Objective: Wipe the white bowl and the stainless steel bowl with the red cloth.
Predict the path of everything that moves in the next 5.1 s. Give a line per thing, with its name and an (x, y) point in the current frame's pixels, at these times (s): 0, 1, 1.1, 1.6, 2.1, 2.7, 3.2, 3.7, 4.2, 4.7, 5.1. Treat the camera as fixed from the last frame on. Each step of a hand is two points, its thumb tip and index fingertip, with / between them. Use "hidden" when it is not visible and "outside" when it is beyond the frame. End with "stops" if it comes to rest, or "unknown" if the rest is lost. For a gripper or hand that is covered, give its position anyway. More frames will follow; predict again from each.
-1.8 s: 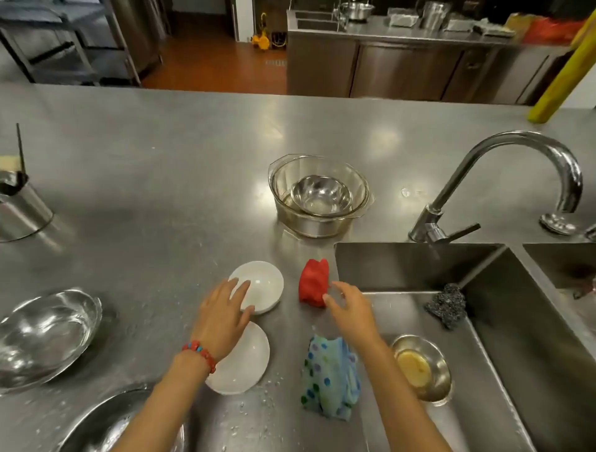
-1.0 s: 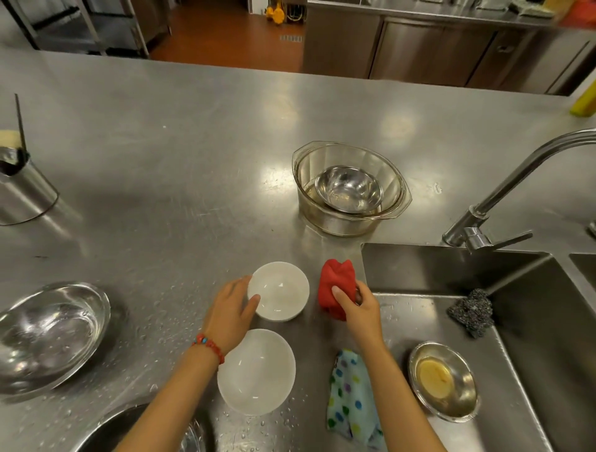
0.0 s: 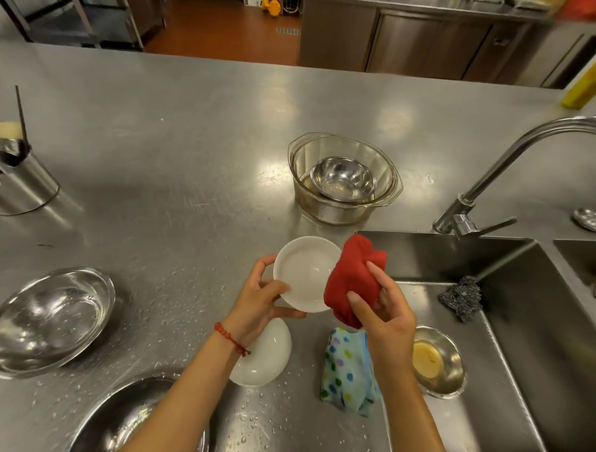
red cloth: (354, 278) (314, 313) (310, 320) (302, 320) (335, 290) (325, 302) (307, 329) (312, 326) (279, 358) (281, 364) (312, 346)
white bowl: (307, 273) (323, 304) (322, 312) (311, 303) (282, 259) (275, 267) stops
white bowl: (263, 354) (263, 354) (263, 354) (263, 354) (263, 354) (263, 354) (251, 352) (273, 343) (287, 357) (288, 356) (276, 347)
left hand: (289, 284)/(287, 260) (296, 291)/(312, 276) (295, 297)/(308, 284) (286, 295)/(296, 275) (259, 242)/(266, 238) (250, 264)/(248, 260) (240, 324)/(250, 324) (256, 327)/(264, 316) (262, 333)/(276, 328) (266, 335)/(279, 327) (252, 319)/(266, 314)
right hand: (350, 297)/(369, 263) (307, 320)/(310, 303) (296, 329)/(293, 304) (292, 319)/(290, 303) (334, 286)/(342, 270) (323, 299)/(331, 281) (305, 326)/(312, 305) (302, 332)/(319, 303) (267, 363)/(265, 340) (268, 360)/(264, 345) (309, 340)/(318, 321)

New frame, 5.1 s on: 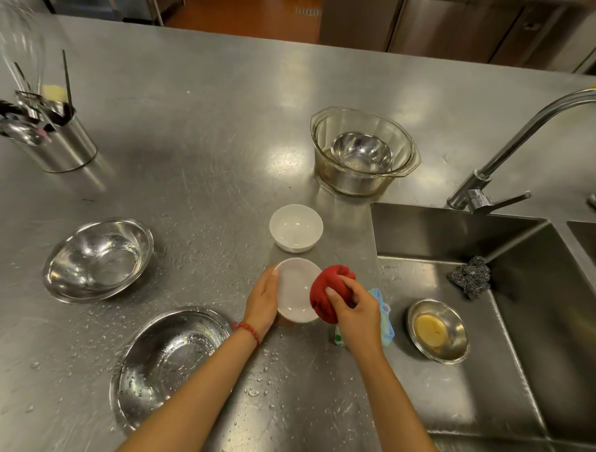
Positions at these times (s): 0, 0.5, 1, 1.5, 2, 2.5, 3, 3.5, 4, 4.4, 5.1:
red cloth: (331, 292) (327, 302) (257, 338) (195, 351) (190, 336) (177, 342) (159, 380) (173, 348) (192, 366) (177, 387) (192, 406)
large stainless steel bowl: (171, 365) (171, 365) (171, 365) (168, 375) (170, 372) (178, 370) (187, 378) (182, 376) (171, 375) (167, 377) (176, 398)
left hand: (276, 268)/(288, 265) (267, 275)/(273, 274) (159, 304)/(158, 291) (143, 355)/(124, 369) (139, 346)/(126, 366) (144, 344)/(130, 366) (152, 348)/(140, 369) (147, 345)/(132, 369) (133, 353)/(129, 381) (130, 347)/(116, 376) (140, 360)/(119, 394)
right hand: (328, 286)/(336, 271) (325, 297)/(333, 279) (252, 336)/(259, 317) (181, 365)/(196, 341) (185, 348)/(196, 324) (166, 352)/(176, 332) (152, 380)/(159, 360) (165, 359)/(172, 338) (179, 370)/(193, 354) (172, 402)/(170, 384) (184, 419)/(186, 399)

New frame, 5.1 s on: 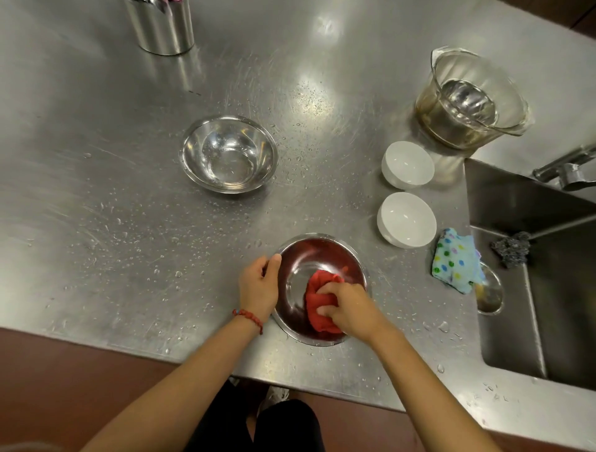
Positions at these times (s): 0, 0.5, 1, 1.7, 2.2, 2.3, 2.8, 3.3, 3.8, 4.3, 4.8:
red cloth: (322, 299) (329, 266) (310, 238) (366, 297) (318, 296) (315, 289) (251, 189) (238, 156) (243, 146) (236, 146) (220, 157)
large stainless steel bowl: (319, 289) (328, 287) (327, 288) (325, 284) (330, 279) stops
smaller stainless steel bowl: (228, 154) (228, 154) (228, 154) (228, 154) (228, 154) (228, 154) (228, 154) (232, 158) (228, 156) (232, 160) (237, 168)
left hand: (276, 254)/(270, 277) (283, 259)/(277, 282) (282, 257)/(281, 278) (283, 260)/(282, 285) (283, 262)/(275, 279) (275, 260)/(268, 272) (179, 168)/(177, 168) (189, 132)/(187, 145) (185, 135)/(179, 148) (188, 141)/(179, 152) (191, 152)/(182, 162)
right hand: (317, 307)/(313, 293) (322, 265)/(335, 255) (306, 245)/(308, 225) (359, 301)/(368, 288) (314, 297)/(324, 279) (310, 290)/(320, 271) (243, 189)/(252, 172) (233, 161)/(242, 146) (241, 150)/(246, 145) (233, 151)/(235, 142) (216, 157)/(219, 148)

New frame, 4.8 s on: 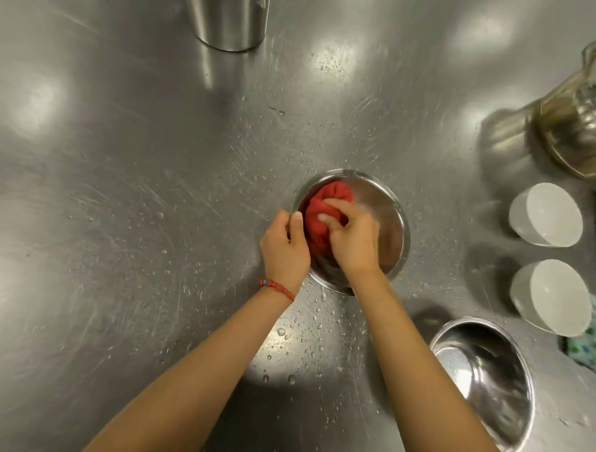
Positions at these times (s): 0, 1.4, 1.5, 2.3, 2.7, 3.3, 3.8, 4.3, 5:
red cloth: (326, 213) (399, 260) (383, 270) (396, 285) (439, 321) (594, 421) outside outside (577, 227)
left hand: (293, 212)/(293, 236) (291, 213)/(294, 239) (293, 214)/(296, 241) (304, 229)/(294, 243) (349, 289)/(334, 259) (506, 402)/(498, 368) outside outside (595, 284)/(579, 259)
right hand: (321, 214)/(322, 198) (395, 259)/(400, 242) (379, 272)/(385, 253) (392, 290)/(404, 267) (432, 325)/(465, 316) outside outside outside (590, 235)/outside

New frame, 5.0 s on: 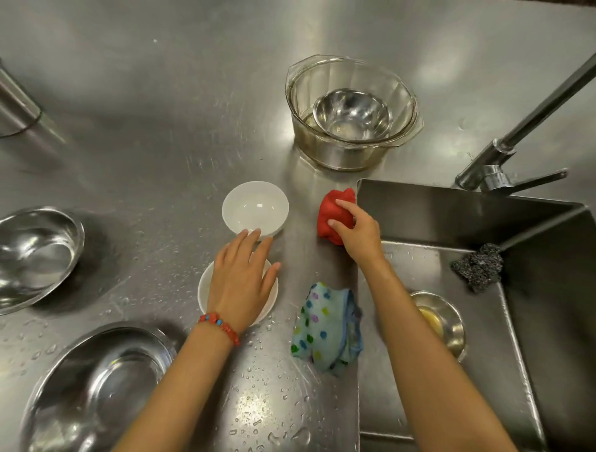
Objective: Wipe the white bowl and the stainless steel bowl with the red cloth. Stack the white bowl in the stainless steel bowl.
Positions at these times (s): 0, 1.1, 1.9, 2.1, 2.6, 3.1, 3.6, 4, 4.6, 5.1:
white bowl: (255, 209) (266, 198) (279, 243) (232, 291) (101, 394) (109, 416) (104, 438) hidden hidden hidden
white bowl: (233, 289) (239, 289) (188, 287) (115, 302) outside (46, 382) (101, 390) (112, 386) (106, 384) (2, 296)
large stainless steel bowl: (102, 391) (102, 391) (102, 391) (102, 391) (102, 391) (102, 391) (102, 391) (120, 405) (115, 402) (22, 316)
left hand: (274, 266)/(265, 244) (214, 282)/(217, 265) (149, 294)/(155, 267) (73, 309)/(82, 280) outside outside/(17, 346) (51, 375)/(72, 346) (66, 384)/(79, 354) (37, 397)/(43, 399) outside
right hand: (328, 221)/(336, 199) (290, 207)/(294, 198) (313, 252)/(314, 233) (274, 297)/(273, 278) (135, 400)/(146, 368) (125, 405)/(146, 378) (173, 407)/(162, 411) (175, 407)/(175, 399) (171, 394)/(163, 390) (77, 303)/(53, 304)

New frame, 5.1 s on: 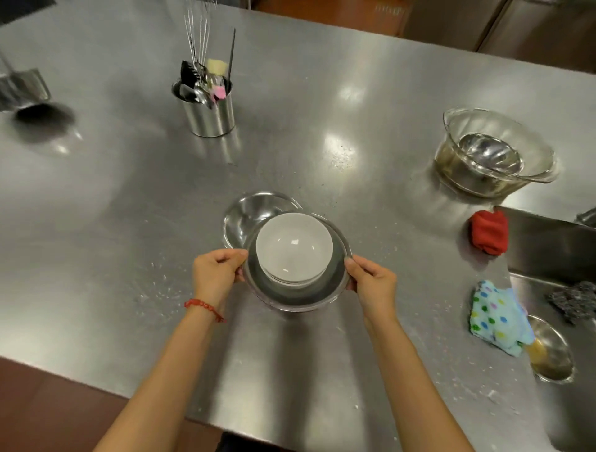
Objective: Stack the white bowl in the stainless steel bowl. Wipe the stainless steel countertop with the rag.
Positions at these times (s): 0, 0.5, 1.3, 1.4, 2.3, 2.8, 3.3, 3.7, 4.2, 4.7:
white bowl: (294, 248) (272, 218) (267, 222) (261, 218) (111, 199) (108, 197) (108, 197) (108, 197) hidden hidden
large stainless steel bowl: (298, 266) (272, 232) (268, 235) (263, 232) (115, 214) (116, 209) (116, 209) (116, 209) hidden hidden
left hand: (244, 253)/(248, 254) (227, 217)/(230, 216) (225, 223)/(226, 224) (217, 222)/(219, 222) (59, 200)/(58, 198) (43, 192)/(46, 189) (181, 297)/(189, 285) (327, 348)/(327, 325) (410, 338)/(420, 312) (460, 328)/(433, 311)
right hand: (345, 261)/(340, 258) (313, 231)/(313, 222) (305, 233)/(300, 234) (301, 228)/(294, 226) (147, 208)/(143, 211) (143, 213)/(155, 208) (261, 320)/(280, 299) (400, 386)/(423, 364) (505, 359)/(523, 348) (506, 314)/(526, 308)

